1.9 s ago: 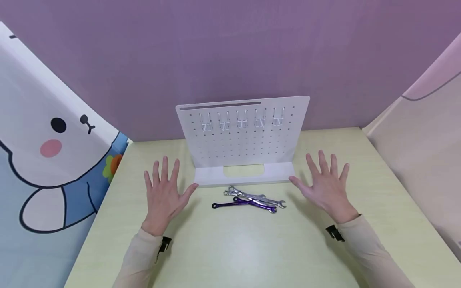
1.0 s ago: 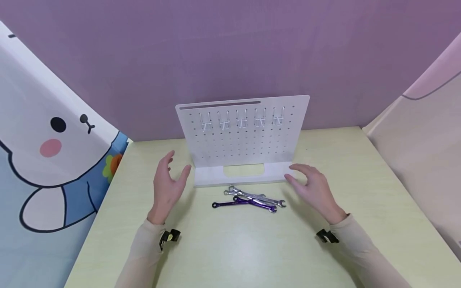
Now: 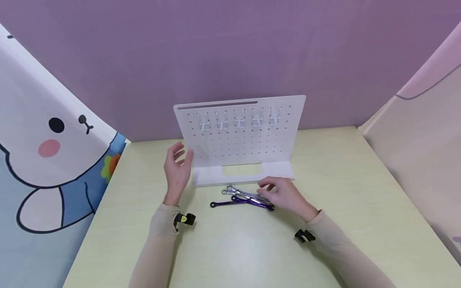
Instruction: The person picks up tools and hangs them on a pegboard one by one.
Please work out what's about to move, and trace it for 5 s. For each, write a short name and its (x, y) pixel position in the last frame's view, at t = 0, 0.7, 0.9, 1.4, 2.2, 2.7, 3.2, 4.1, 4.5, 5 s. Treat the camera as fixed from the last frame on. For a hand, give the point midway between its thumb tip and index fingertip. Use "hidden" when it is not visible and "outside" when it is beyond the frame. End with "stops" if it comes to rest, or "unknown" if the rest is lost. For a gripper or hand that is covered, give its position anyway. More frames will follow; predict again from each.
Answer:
silver combination wrench: (250, 195) (250, 195) (248, 195) (248, 194) (253, 193) (253, 194) (255, 195) (256, 192) (254, 189) (245, 179)
right hand: (256, 190) (247, 195) (245, 195) (243, 196) (243, 194) (243, 192) (242, 191) (242, 186) (241, 178) (238, 170)

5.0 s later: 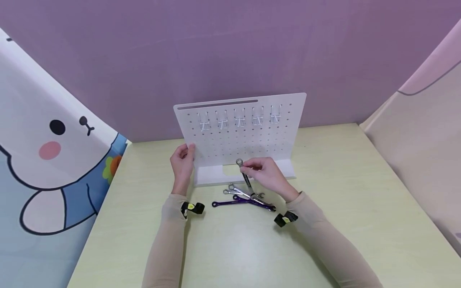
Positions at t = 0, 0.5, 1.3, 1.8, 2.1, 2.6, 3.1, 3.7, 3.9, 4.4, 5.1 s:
silver combination wrench: (246, 178) (241, 170) (231, 165) (225, 165) (221, 162) (215, 158) (212, 156) (210, 155) (209, 154) (210, 152) (208, 149)
right hand: (239, 169) (236, 160) (226, 154) (219, 152) (214, 149) (209, 144) (205, 140) (201, 138) (201, 137) (203, 134) (202, 131)

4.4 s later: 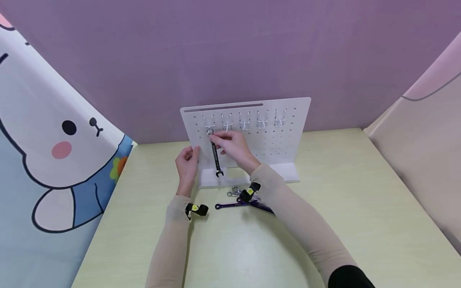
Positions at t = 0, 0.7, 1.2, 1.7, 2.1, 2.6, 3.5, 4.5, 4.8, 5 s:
silver combination wrench: (215, 154) (213, 151) (213, 148) (213, 147) stops
right hand: (209, 136) (208, 133) (208, 134) (209, 137) (210, 139) (211, 140) (217, 140) (231, 173) (236, 182) (238, 190)

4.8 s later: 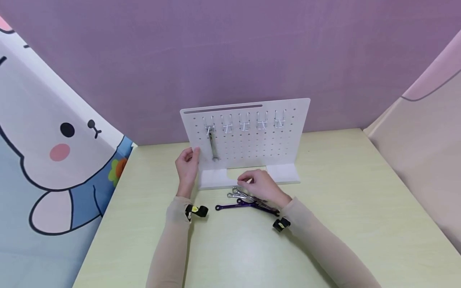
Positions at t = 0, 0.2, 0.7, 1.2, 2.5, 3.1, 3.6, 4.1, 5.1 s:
purple combination wrench: (235, 206) (235, 206) (235, 206) (236, 206) (237, 208) (239, 208) (241, 208) (241, 197) (243, 175)
right hand: (236, 183) (238, 191) (242, 204) (243, 209) (244, 212) (246, 209) (248, 209) (248, 203) (244, 186)

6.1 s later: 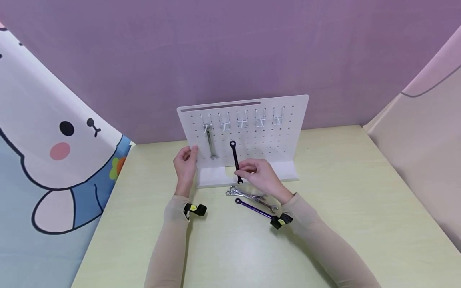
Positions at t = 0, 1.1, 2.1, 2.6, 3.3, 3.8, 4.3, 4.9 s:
purple combination wrench: (236, 162) (228, 152) (228, 151) (229, 150) (230, 148) (229, 146) stops
right hand: (234, 171) (227, 161) (227, 159) (228, 159) (229, 156) (228, 154) stops

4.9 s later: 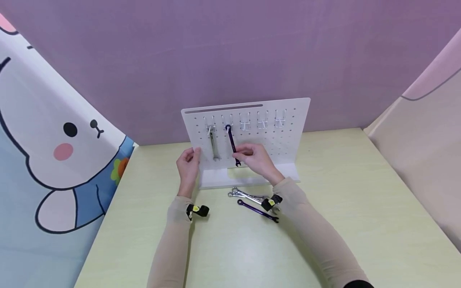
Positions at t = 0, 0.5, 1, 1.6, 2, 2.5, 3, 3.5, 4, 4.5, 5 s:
right hand: (232, 153) (230, 153) (229, 149) (231, 148) (232, 149) (234, 156) (236, 171) (235, 184) (239, 194) (244, 205) (248, 210)

